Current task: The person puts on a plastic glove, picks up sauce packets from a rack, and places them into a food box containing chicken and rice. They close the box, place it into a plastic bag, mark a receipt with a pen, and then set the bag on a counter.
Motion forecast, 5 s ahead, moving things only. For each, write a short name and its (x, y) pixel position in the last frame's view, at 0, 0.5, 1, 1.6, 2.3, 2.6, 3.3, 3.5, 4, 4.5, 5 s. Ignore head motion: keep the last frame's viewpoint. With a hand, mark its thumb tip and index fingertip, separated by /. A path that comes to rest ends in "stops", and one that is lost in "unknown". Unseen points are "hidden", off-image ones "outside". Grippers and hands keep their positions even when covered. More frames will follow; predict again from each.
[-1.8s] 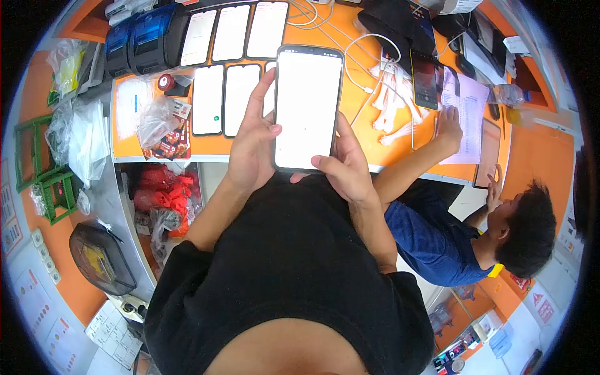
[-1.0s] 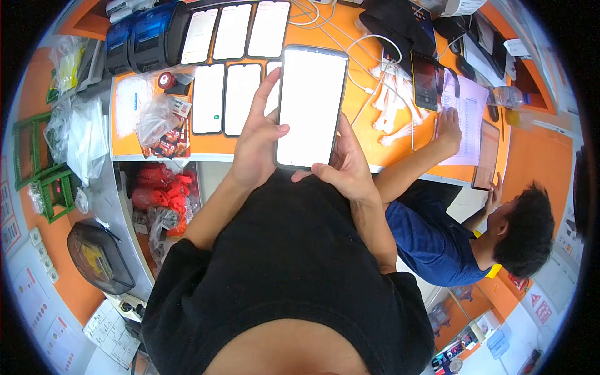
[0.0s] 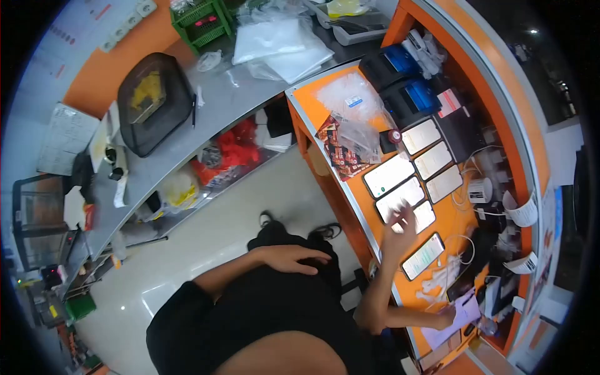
clear plastic glove: hidden (189, 166) (139, 248) (97, 271) (87, 252) (82, 241) (85, 231) (89, 231) (92, 226) (125, 186) outside
left hand: (315, 274)/(329, 261) (193, 187)/(183, 173) (138, 257)/(138, 260) (99, 275)/(97, 277) (92, 264)/(89, 266) (92, 256)/(88, 257) (97, 245)/(93, 244) (98, 247)/(94, 245) (101, 255)/(98, 254) (122, 222)/(120, 213) (147, 127)/(150, 122)
right hand: (392, 211)/(404, 201) (209, 182)/(209, 178) (140, 241)/(135, 237) (97, 275)/(97, 272) (81, 249)/(86, 241) (74, 241)/(75, 235) (77, 239)/(80, 220) (80, 232)/(86, 214) (85, 226)/(92, 206) (119, 171)/(120, 174) outside

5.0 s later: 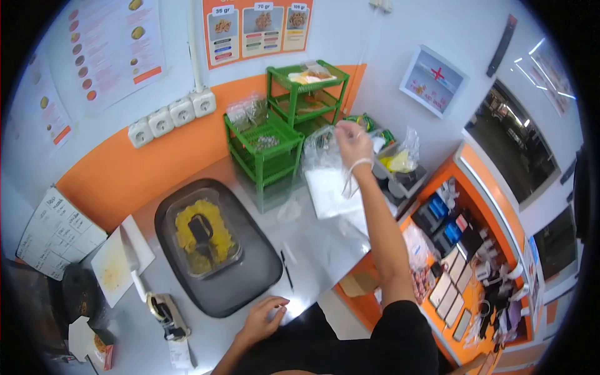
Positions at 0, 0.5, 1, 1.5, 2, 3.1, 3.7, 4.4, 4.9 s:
clear plastic glove: (354, 150) (328, 71) (343, 81) (253, 308) (325, 184) (349, 62) (348, 62) (341, 67) (341, 69)
clear packet of orange sauce: (319, 71) (293, 132) (254, 236) (223, 339) (247, 270) (317, 73) stops
clear packet of orange sauce: hidden hidden hidden hidden (312, 76) (337, 61) (337, 60) (328, 69) (328, 69)
left hand: (284, 307)/(286, 301) (299, 253)/(297, 251) (314, 250)/(311, 245) (228, 325)/(228, 316) (234, 281)/(237, 276) (315, 71)/(304, 69) (320, 57)/(314, 56) (309, 63)/(307, 62) (310, 58)/(307, 57)
right hand: (339, 128)/(340, 124) (317, 74)/(322, 69) (328, 73)/(322, 61) (230, 316)/(231, 325) (300, 183)/(295, 178) (337, 55)/(335, 55) (335, 53)/(333, 52) (333, 61)/(330, 58) (332, 64)/(330, 61)

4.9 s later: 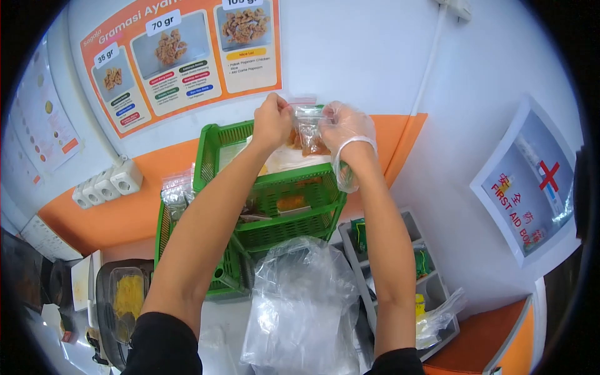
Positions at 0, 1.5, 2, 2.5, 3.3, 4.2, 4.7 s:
clear plastic glove: (349, 134) outside outside (73, 348) (196, 204) (270, 177) (124, 279)
clear packet of orange sauce: (298, 127) outside hidden (54, 327) hidden hidden hidden
clear packet of orange sauce: (313, 134) hidden hidden (54, 326) hidden hidden hidden
right hand: (326, 120)/(328, 112) outside outside/(97, 374) (69, 338)/(71, 336) (180, 190)/(198, 184) (253, 179)/(261, 181) (102, 244)/(102, 222)

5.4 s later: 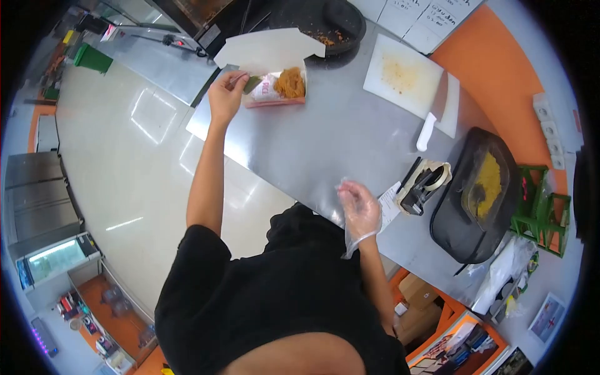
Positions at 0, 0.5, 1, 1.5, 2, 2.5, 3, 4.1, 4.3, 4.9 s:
clear plastic glove: (360, 212) (355, 210) (342, 199) (348, 197) (353, 197) (287, 176) (214, 117) (176, 44) (175, 50) (175, 50)
red cardboard food box: (275, 85) (275, 85) (275, 85) (275, 85) (275, 85) (275, 85) (275, 85) (275, 82) (275, 79) (288, 106)
clear packet of green sauce: (247, 82) (252, 73) stops
left hand: (246, 74)/(245, 71) (247, 65)/(245, 60) (248, 69)/(247, 64) (250, 71)/(246, 67) (255, 101)/(248, 88) (273, 167)/(276, 164) (227, 139)/(220, 122) (178, 54)/(176, 54) (177, 62)/(171, 57) (271, 99)/(260, 84)
right hand: (342, 191)/(344, 183) (345, 186)/(347, 180) (330, 177)/(331, 173) (336, 176)/(338, 171) (341, 171)/(341, 168) (273, 170)/(274, 164) (225, 110)/(235, 102) (253, 84)/(268, 76) (257, 85)/(271, 74) (308, 126)/(313, 122)

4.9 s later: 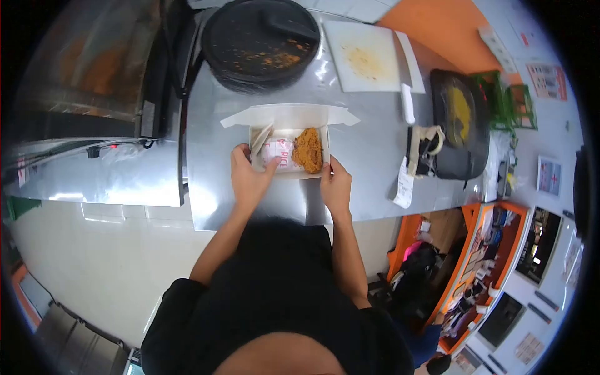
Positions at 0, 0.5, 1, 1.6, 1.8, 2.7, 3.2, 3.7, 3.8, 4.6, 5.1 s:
clear plastic glove: (124, 152) (124, 152) (124, 152) (124, 152) (124, 152) (124, 152) (124, 152) (124, 152) (64, 168) (92, 182) (92, 182)
red cardboard food box: (290, 150) (327, 160) (335, 161) (336, 164) (335, 165) (334, 169) (333, 170) (330, 170) (330, 170) (340, 174) (341, 175)
left hand: (276, 156)/(249, 144) (321, 169)/(290, 150) (288, 133)/(287, 114) (301, 155)/(304, 141) (297, 159)/(305, 137) (324, 198)/(304, 151) (298, 176)/(298, 151) (86, 183)/(77, 182) (88, 165)/(81, 161) (305, 181)/(299, 151) (303, 175)/(304, 148)
right hand: (326, 163)/(325, 155) (362, 173)/(364, 165) (378, 155)/(383, 142) (367, 172)/(373, 159) (367, 175)/(373, 164) (348, 186)/(362, 157) (355, 179)/(364, 158) (352, 178)/(365, 156) (354, 175)/(366, 157) (363, 185)/(374, 162) (362, 186)/(375, 164)

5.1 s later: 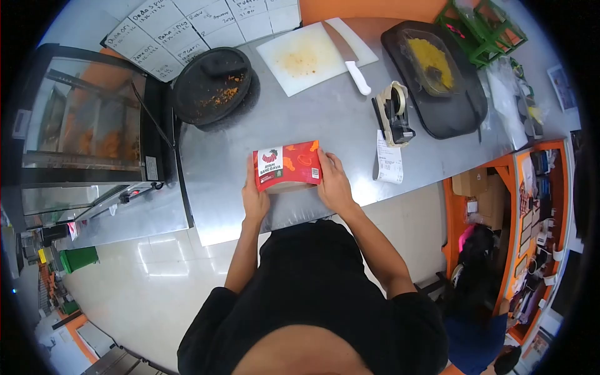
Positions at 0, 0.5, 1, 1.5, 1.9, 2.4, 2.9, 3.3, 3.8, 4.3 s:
strip of clear tape: hidden hidden hidden hidden hidden hidden (408, 140) (408, 144) (310, 188) (308, 187)
left hand: (262, 178)/(253, 156) (266, 176)/(257, 158) (281, 196)/(270, 160) (276, 192)/(279, 167) (279, 197)/(288, 184) (275, 193)/(290, 185) (282, 190)/(296, 181) (286, 190)/(295, 180) (294, 187)/(295, 177) (294, 188)/(299, 179)
right hand: (321, 172)/(323, 146) (316, 177)/(322, 155) (304, 189)/(300, 149) (303, 190)/(290, 166) (304, 190)/(294, 163) (408, 126)/(413, 123) (411, 137)/(404, 138) (409, 139)/(407, 140) (305, 189)/(315, 176) (304, 187)/(315, 188)

